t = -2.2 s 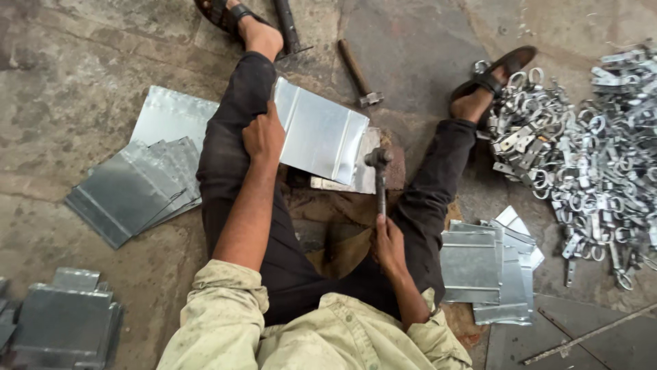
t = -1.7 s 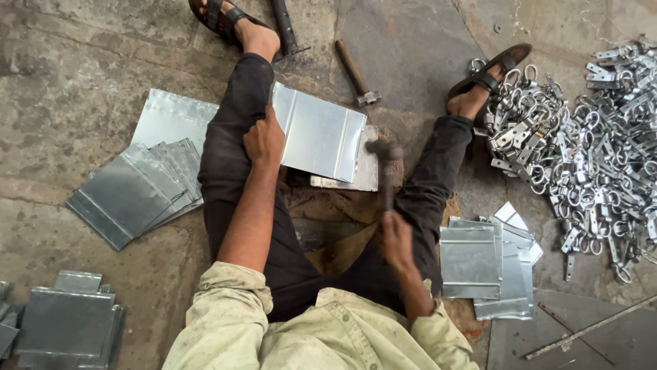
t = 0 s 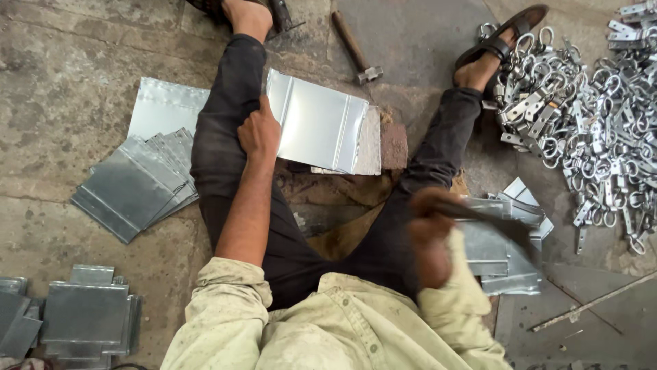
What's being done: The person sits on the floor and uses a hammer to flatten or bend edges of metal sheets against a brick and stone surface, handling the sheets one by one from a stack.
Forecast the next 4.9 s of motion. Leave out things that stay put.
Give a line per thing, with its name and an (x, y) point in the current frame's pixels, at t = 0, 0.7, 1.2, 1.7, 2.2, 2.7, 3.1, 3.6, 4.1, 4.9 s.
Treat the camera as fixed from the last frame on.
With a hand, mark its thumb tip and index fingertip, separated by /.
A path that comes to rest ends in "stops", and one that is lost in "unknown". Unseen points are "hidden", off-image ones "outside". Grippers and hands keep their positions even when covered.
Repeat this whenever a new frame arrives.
ball-peen hammer with dark handle: (491, 222) (457, 170) (581, 234) (586, 138) (416, 140) (386, 148) (509, 142) (555, 132) (483, 109) (492, 138)
shiny creased metal sheet: (315, 122) (312, 126) (315, 133) (314, 135) (316, 139) (316, 138) (317, 136) (317, 135) (313, 133) (312, 132)
left hand: (265, 113)/(262, 100) (263, 118)/(259, 103) (266, 123)/(263, 107) (265, 125)/(261, 109) (267, 127)/(263, 117) (267, 127)/(263, 113) (268, 125)/(264, 113) (268, 126)/(264, 111) (265, 124)/(258, 110) (265, 123)/(258, 110)
right hand: (503, 220)/(479, 200) (428, 205)/(417, 188) (509, 210)/(487, 182) (528, 189)/(493, 176) (412, 178)/(404, 190) (398, 175)/(393, 180) (459, 179)/(439, 175) (486, 185)/(460, 185) (466, 178)/(458, 177) (447, 179)/(425, 169)

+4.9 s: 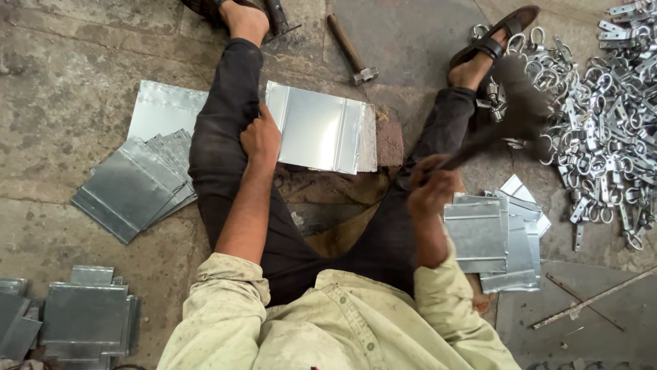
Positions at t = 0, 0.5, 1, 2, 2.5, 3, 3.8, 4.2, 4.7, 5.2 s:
ball-peen hammer with dark handle: (493, 134) (561, 137) (453, 123) (376, 173) (421, 183) (496, 200) (380, 187) (404, 188) (403, 189) (409, 183)
shiny creased metal sheet: (313, 128) (314, 126) (312, 128) (310, 126) (310, 128) (308, 125) (308, 126) (312, 124) (326, 137) (326, 110)
left hand: (266, 119)/(259, 106) (266, 118)/(259, 105) (266, 121)/(257, 106) (265, 121)/(257, 109) (264, 121)/(256, 110) (263, 118)/(254, 105) (262, 123)/(250, 102) (283, 150)/(270, 113) (294, 134)/(261, 118) (308, 108)/(280, 107)
right hand: (447, 175)/(426, 165) (491, 194)/(466, 190) (444, 185)/(429, 195) (385, 200)/(385, 208) (402, 218)/(398, 213) (449, 227)/(430, 220) (390, 217)/(387, 224) (405, 210)/(393, 222) (400, 209)/(393, 219) (393, 217)/(394, 225)

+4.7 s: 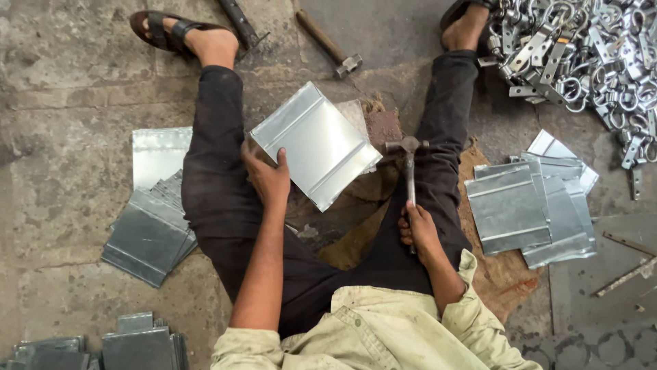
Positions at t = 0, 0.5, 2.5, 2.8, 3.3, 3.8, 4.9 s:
ball-peen hammer with dark handle: (410, 180) (409, 175) (580, 166) (383, 165) (564, 216) (587, 196) (463, 109)
shiny creased metal sheet: (315, 145) (316, 113) (323, 101) (320, 102) (316, 109) (316, 113) (315, 116)
left hand: (282, 149)/(247, 141) (298, 116)/(272, 121) (305, 101)/(285, 106) (302, 105)/(280, 110) (298, 113)/(277, 120) (296, 112)/(275, 117) (294, 112)/(265, 117)
right hand: (410, 201)/(405, 213) (399, 213)/(402, 221) (506, 211)/(483, 196) (411, 194)/(408, 193) (469, 208)/(448, 190) (498, 211)/(467, 191) (448, 177)/(435, 190)

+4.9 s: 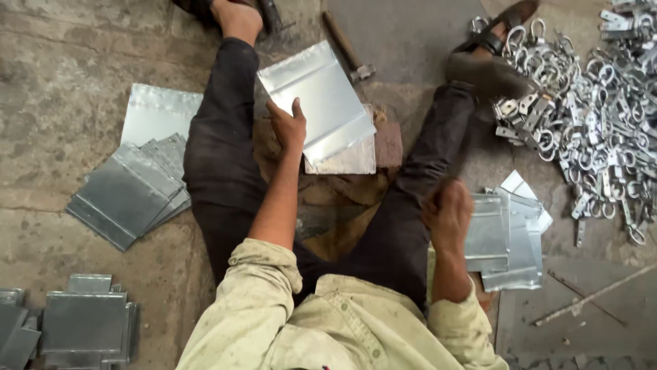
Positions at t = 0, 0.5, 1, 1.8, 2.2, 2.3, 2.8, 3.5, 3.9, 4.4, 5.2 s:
ball-peen hammer with dark handle: (474, 123) (462, 112) (394, 152) (554, 141) (394, 144) (452, 125) (394, 146) (457, 127) (363, 170) (383, 178) (393, 139)
shiny creased metal sheet: (316, 103) (314, 94) (318, 103) (319, 92) (317, 95) (317, 100) (321, 94) (322, 100) (319, 95) (323, 91) (319, 83)
left hand: (297, 94)/(264, 93) (295, 95)/(266, 96) (299, 94)/(269, 93) (300, 92)/(276, 94) (297, 93)/(273, 94) (298, 94)/(276, 97) (302, 91)/(275, 91) (303, 93)/(278, 93) (300, 88)/(273, 89) stops
right hand: (449, 182)/(433, 193) (452, 182)/(434, 198) (407, 191)/(398, 201) (480, 201)/(454, 200) (406, 188)/(399, 200) (440, 192)/(426, 200) (407, 192)/(401, 203) (438, 199)/(423, 203) (381, 200)/(378, 210) (377, 213)/(375, 208) (399, 194)/(392, 205)

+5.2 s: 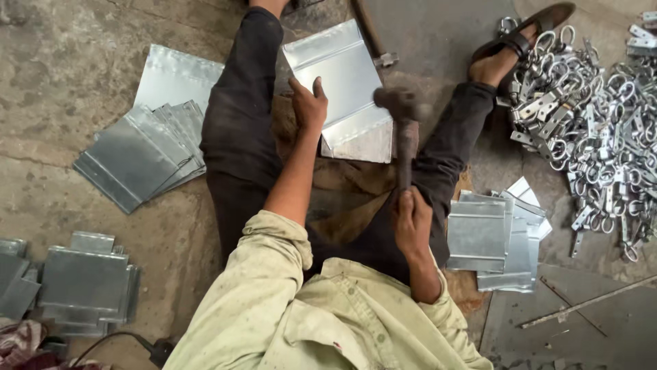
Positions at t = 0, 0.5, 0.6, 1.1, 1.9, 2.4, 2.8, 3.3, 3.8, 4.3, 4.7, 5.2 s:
ball-peen hammer with dark handle: (406, 144) (431, 157) (405, 165) (398, 165) (407, 164) (414, 173) (413, 183) (409, 172) (394, 172) (403, 171) (414, 181) (432, 175)
shiny creased metal sheet: (337, 82) (334, 90) (334, 91) (331, 103) (331, 127) (344, 134) (342, 134) (331, 139) (323, 135) (317, 130) (326, 130) (325, 128)
left hand: (318, 85)/(291, 81) (314, 86)/(290, 84) (313, 89)/(288, 87) (309, 91)/(280, 85) (345, 154)/(360, 149) (368, 188)/(359, 155) (366, 157)/(365, 141) (356, 161)/(361, 139) (356, 145)/(353, 128) (356, 126)/(352, 100) (360, 124)/(360, 100) (356, 128)/(359, 103)
right hand: (405, 199)/(396, 209) (416, 200)/(402, 208) (402, 200)/(397, 202) (399, 187)/(396, 193) (403, 184)/(397, 185) (409, 186)/(402, 196) (409, 195)/(404, 197) (412, 165)/(401, 170) (401, 165)/(390, 167) (397, 179)/(397, 173) (403, 192)/(408, 185) (419, 193)/(424, 181)

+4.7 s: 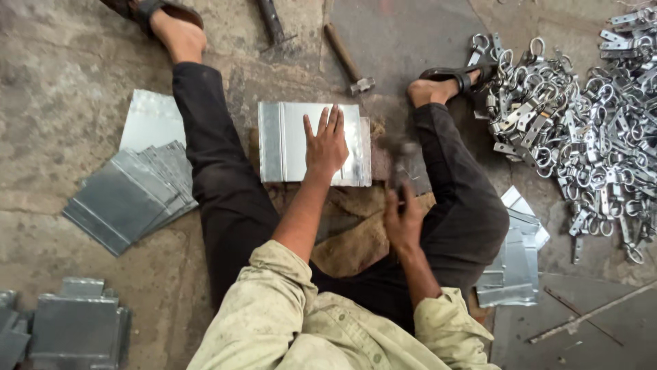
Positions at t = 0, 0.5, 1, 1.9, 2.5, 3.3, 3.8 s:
ball-peen hammer with dark handle: (401, 180) (418, 171) (418, 157) (389, 134) (381, 140) (407, 163) (579, 186)
shiny creased metal sheet: (310, 143) (309, 142) (308, 136) (309, 151) (308, 151) (318, 121) (321, 119)
left hand: (342, 132)/(339, 109) (339, 137)/(338, 112) (336, 134)/(336, 108) (336, 143)/(337, 117) (332, 143)/(333, 120) (327, 122)/(327, 98) (330, 120)/(322, 94)
right hand: (392, 193)/(396, 185) (407, 191)/(411, 179) (403, 181)/(408, 171) (390, 146)/(393, 137) (385, 153)/(388, 145) (403, 187)/(398, 198) (508, 215)/(488, 201)

